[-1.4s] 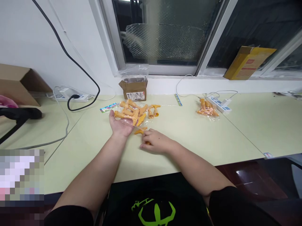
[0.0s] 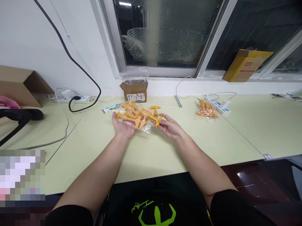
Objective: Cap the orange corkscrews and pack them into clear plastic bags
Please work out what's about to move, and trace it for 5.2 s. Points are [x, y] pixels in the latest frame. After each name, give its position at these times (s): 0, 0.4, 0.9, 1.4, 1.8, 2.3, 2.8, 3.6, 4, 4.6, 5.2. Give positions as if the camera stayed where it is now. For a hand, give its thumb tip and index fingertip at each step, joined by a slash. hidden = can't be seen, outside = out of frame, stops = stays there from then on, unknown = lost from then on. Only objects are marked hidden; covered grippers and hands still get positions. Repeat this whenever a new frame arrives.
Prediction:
clear plastic bag of orange corkscrews: [134, 116] [137, 116] [140, 118] [142, 118] [137, 117] [132, 115] [134, 116] [133, 116] [132, 116] [135, 116] [137, 116]
orange corkscrew: [156, 110] [156, 110] [156, 110] [156, 110] [156, 110] [156, 110] [159, 115] [160, 122] [155, 125] [151, 126] [151, 127]
left hand: [115, 111]/[129, 105] [119, 112]/[134, 107] [124, 112]/[141, 109] [129, 113]/[143, 109] [120, 112]/[135, 107] [114, 112]/[129, 106] [117, 112]/[131, 107] [115, 112]/[129, 106] [114, 111]/[128, 105] [118, 112]/[134, 107] [121, 111]/[136, 107]
right hand: [158, 122]/[160, 116] [153, 121]/[154, 122] [152, 121]/[155, 121] [152, 122]/[154, 121] [156, 123]/[153, 121] [158, 124]/[154, 114] [156, 122]/[159, 120] [166, 123]/[164, 123] [159, 128]/[157, 126] [157, 129]/[152, 123] [158, 129]/[152, 124]

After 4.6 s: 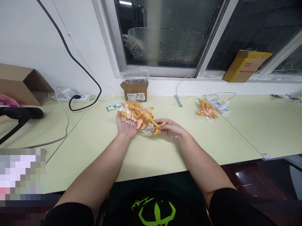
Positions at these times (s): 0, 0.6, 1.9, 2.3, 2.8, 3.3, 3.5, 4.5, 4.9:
clear plastic bag of orange corkscrews: [136, 116] [138, 115] [142, 117] [142, 118] [143, 118] [145, 118] [143, 118] [133, 116] [135, 116]
orange corkscrew: hidden hidden hidden hidden hidden hidden hidden [153, 115] [161, 119]
left hand: [119, 111]/[134, 107] [122, 110]/[136, 107] [126, 111]/[143, 108] [126, 111]/[141, 107] [129, 111]/[144, 109] [137, 112]/[151, 113] [137, 112]/[149, 113] [118, 109]/[136, 106] [123, 109]/[137, 106]
right hand: [158, 129]/[153, 123] [159, 128]/[152, 124] [153, 125]/[151, 122] [154, 122]/[156, 115] [152, 125]/[150, 122] [151, 123]/[156, 116] [150, 124]/[154, 117] [152, 125]/[151, 118] [164, 125]/[162, 123]

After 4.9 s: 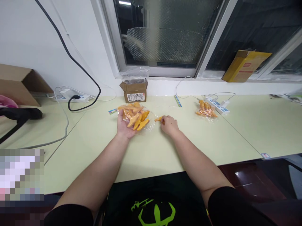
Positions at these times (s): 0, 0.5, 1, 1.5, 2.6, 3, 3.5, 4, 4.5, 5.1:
clear plastic bag of orange corkscrews: [134, 117] [136, 118] [135, 118] [134, 117] [137, 117] [138, 117] [136, 117] [127, 114] [136, 115] [153, 120]
orange corkscrew: [160, 119] [164, 120] [165, 120] [174, 126] stops
orange corkscrew: hidden hidden hidden hidden hidden hidden [152, 128] [157, 121] [149, 128] [152, 134]
left hand: [122, 109]/[137, 106] [124, 110]/[140, 108] [124, 110]/[140, 108] [121, 110]/[137, 107] [130, 111]/[143, 109] [130, 111]/[143, 110] [127, 111]/[140, 108] [119, 108]/[127, 104] [136, 112]/[143, 110] [131, 111]/[144, 113]
right hand: [164, 125]/[161, 123] [169, 125]/[166, 121] [169, 125]/[166, 122] [153, 127]/[151, 123] [144, 127]/[146, 122] [146, 127]/[146, 116] [149, 127]/[151, 126] [160, 120]/[164, 117] [151, 124]/[153, 120] [174, 108]/[177, 112]

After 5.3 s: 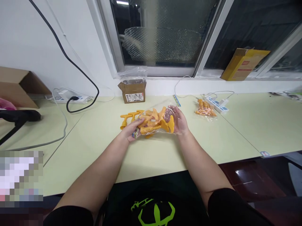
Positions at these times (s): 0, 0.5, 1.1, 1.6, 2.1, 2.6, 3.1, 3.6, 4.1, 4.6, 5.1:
clear plastic bag of orange corkscrews: [156, 121] [152, 114] [153, 117] [156, 113] [157, 112] [156, 109] [150, 119] [153, 121] [155, 123] [153, 123] [156, 125]
left hand: [144, 118]/[148, 116] [142, 115]/[141, 110] [145, 118]/[144, 113] [141, 103]/[140, 106] [148, 99]/[141, 101] [143, 90]/[139, 95] [145, 99]/[144, 103] [155, 102]/[154, 106] [158, 100]/[155, 106] [159, 96]/[156, 104] [158, 95]/[157, 103]
right hand: [175, 106]/[172, 108] [165, 111]/[162, 108] [163, 103]/[164, 103] [174, 95]/[169, 101] [170, 96]/[170, 100] [171, 88]/[171, 94] [166, 103]/[160, 103] [164, 115]/[163, 117] [161, 116]/[164, 120] [166, 120]/[165, 120] [166, 117]/[162, 119]

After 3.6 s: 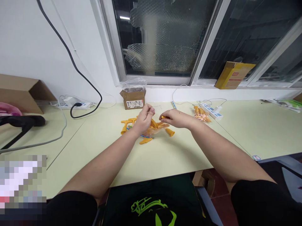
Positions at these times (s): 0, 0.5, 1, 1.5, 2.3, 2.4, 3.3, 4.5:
clear plastic bag of orange corkscrews: [152, 127] [154, 128] [152, 129] [155, 130] [162, 135] [162, 135] [154, 128] [153, 132]
left hand: [154, 109]/[153, 113] [156, 107]/[154, 112] [157, 105]/[155, 111] [157, 104]/[155, 110] [152, 109]/[153, 109] [154, 117]/[154, 114] [160, 117]/[159, 118] [163, 111]/[159, 112]
right hand: [162, 121]/[161, 123] [160, 122]/[162, 125] [164, 125]/[163, 126] [164, 123]/[160, 124] [163, 117]/[167, 119] [163, 116]/[166, 118] [171, 117]/[169, 118] [164, 120]/[159, 119]

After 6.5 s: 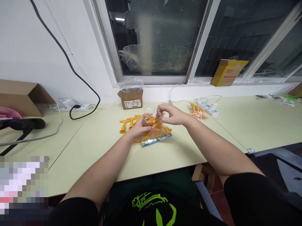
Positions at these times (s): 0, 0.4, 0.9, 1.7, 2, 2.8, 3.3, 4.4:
clear plastic bag of orange corkscrews: [155, 129] [154, 128] [156, 129] [159, 130] [160, 128] stops
left hand: [154, 127]/[152, 115] [155, 124]/[152, 117] [150, 116]/[150, 118] [152, 118]/[149, 119] [152, 117]/[149, 119] [159, 122]/[155, 118] [159, 122]/[153, 118] [161, 120]/[156, 117]
right hand: [162, 119]/[162, 118] [163, 131]/[160, 128] [163, 126]/[162, 124] [164, 129]/[164, 126] [168, 124]/[168, 123] [162, 125]/[169, 120] [168, 125]/[166, 120] [169, 123]/[168, 120]

